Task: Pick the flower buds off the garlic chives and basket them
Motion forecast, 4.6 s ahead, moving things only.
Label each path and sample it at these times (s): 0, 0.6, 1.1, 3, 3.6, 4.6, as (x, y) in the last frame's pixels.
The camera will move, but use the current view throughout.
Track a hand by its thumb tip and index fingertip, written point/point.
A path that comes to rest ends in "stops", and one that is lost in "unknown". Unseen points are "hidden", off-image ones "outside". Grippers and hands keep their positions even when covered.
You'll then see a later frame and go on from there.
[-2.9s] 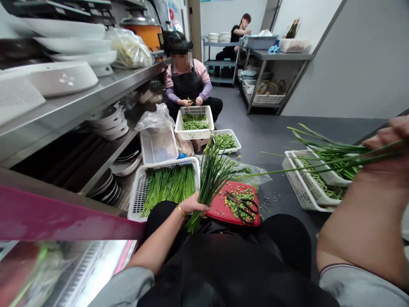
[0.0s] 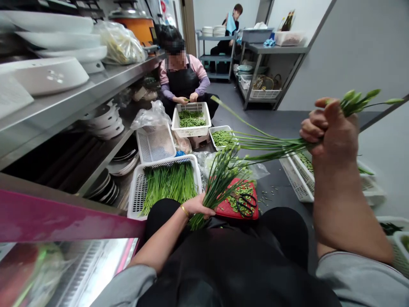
large bunch of garlic chives: (216, 186) (218, 185) (212, 186) (205, 179) (206, 184) (212, 183)
small bunch of budded garlic chives: (294, 145) (257, 170) (318, 141) (318, 176) (242, 187) (247, 181)
left hand: (216, 216)/(223, 204) (217, 220)/(213, 216) (212, 218)/(209, 215) (212, 193)/(214, 194) (211, 192)/(218, 199) (216, 201)/(224, 198)
right hand: (313, 106)/(310, 110) (245, 140)/(241, 144) (249, 128)/(244, 128) (306, 135)/(299, 147) (215, 163)/(221, 166) (228, 160)/(234, 159)

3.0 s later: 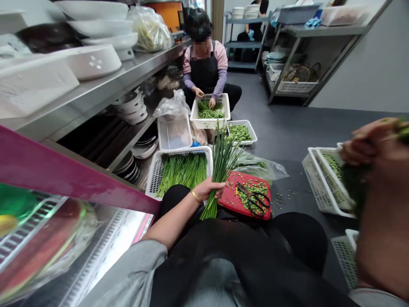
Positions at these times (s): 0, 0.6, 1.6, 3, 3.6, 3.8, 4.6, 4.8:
large bunch of garlic chives: (220, 171) (220, 175) (226, 175) (225, 175) (223, 174) (224, 175) (227, 181) (228, 181)
small bunch of budded garlic chives: (359, 181) (259, 183) (265, 177) (258, 186) (272, 182) (253, 191) (255, 185) (257, 184)
left hand: (225, 185)/(227, 187) (224, 184)/(231, 191) (229, 193)/(236, 191) (230, 194)/(231, 193) (228, 192)/(234, 191) (233, 194)/(234, 195) (233, 195)/(231, 201) (233, 195)/(234, 199)
right hand: (352, 131)/(339, 145) (233, 156)/(237, 159) (247, 153)/(254, 153) (240, 159)/(250, 166) (256, 157)/(256, 160) (234, 168)/(234, 169) (238, 162)/(240, 157) (239, 163)/(241, 162)

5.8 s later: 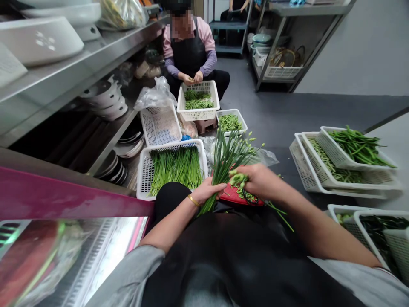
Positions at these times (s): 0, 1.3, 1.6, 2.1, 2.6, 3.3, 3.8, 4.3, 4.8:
large bunch of garlic chives: (221, 169) (212, 172) (210, 167) (216, 167) (216, 168) (219, 174) (222, 176) (220, 173) (211, 169)
small bunch of budded garlic chives: (254, 190) (245, 160) (265, 165) (252, 170) (255, 158) (248, 171) (251, 173) (255, 165) (284, 159)
left hand: (228, 185)/(223, 192) (213, 184)/(214, 189) (215, 177)/(214, 180) (221, 179)/(216, 182) (223, 184)/(216, 189) (226, 187)/(220, 192) (229, 191)/(224, 192) (222, 192)/(215, 195) (216, 185)/(216, 186)
right hand: (234, 182)/(235, 185) (231, 131)/(232, 129) (264, 131)/(257, 129) (237, 144)/(239, 139) (243, 131)/(244, 127) (232, 149)/(234, 150) (230, 160)/(240, 159) (243, 137)/(248, 139) (283, 124)/(276, 128)

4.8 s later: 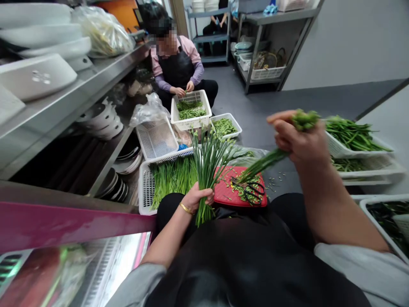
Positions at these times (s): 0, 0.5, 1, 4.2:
small bunch of budded garlic chives: (272, 158) (249, 179) (259, 163) hidden
left hand: (213, 190)/(214, 191) (222, 192)/(215, 197) (222, 195)/(219, 195) (211, 206)/(211, 206)
right hand: (265, 126)/(260, 129) (228, 160)/(235, 163) (250, 134)/(251, 138) unknown

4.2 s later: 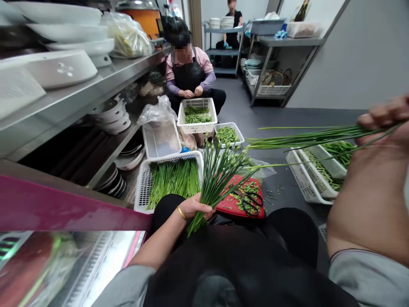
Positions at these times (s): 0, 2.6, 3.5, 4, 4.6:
large bunch of garlic chives: (212, 186) (204, 176) (210, 177) (208, 177) (212, 181)
small bunch of budded garlic chives: hidden hidden (243, 185) (240, 181) (236, 176)
left hand: (211, 211)/(211, 211) (210, 189)/(206, 191) (218, 191)/(212, 196) (213, 194)/(207, 199) (218, 198)/(211, 204)

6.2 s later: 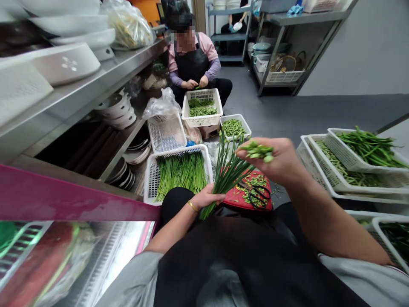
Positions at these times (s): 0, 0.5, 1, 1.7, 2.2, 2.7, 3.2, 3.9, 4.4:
large bunch of garlic chives: (222, 179) (223, 182) (226, 183) (226, 183) (226, 181) (215, 169) (231, 172) (228, 171) (227, 170)
small bunch of budded garlic chives: (254, 166) (244, 172) (248, 179) (249, 179) (254, 169) (258, 188) (253, 166) (239, 170) (238, 168)
left hand: (228, 197)/(220, 201) (228, 200)/(224, 202) (231, 203)/(228, 202) (231, 202)/(223, 206) (229, 202)/(222, 205) (221, 186)/(221, 185) (238, 197)/(231, 178) (237, 198)/(234, 190) (240, 201)/(247, 195)
right hand: (235, 152)/(237, 155) (229, 152)/(233, 157) (224, 161)/(229, 161) (225, 161)/(227, 158) (233, 148)/(239, 148) (257, 158)/(248, 156) (240, 148)/(243, 150) (233, 132)/(236, 139) (232, 137)/(233, 138)

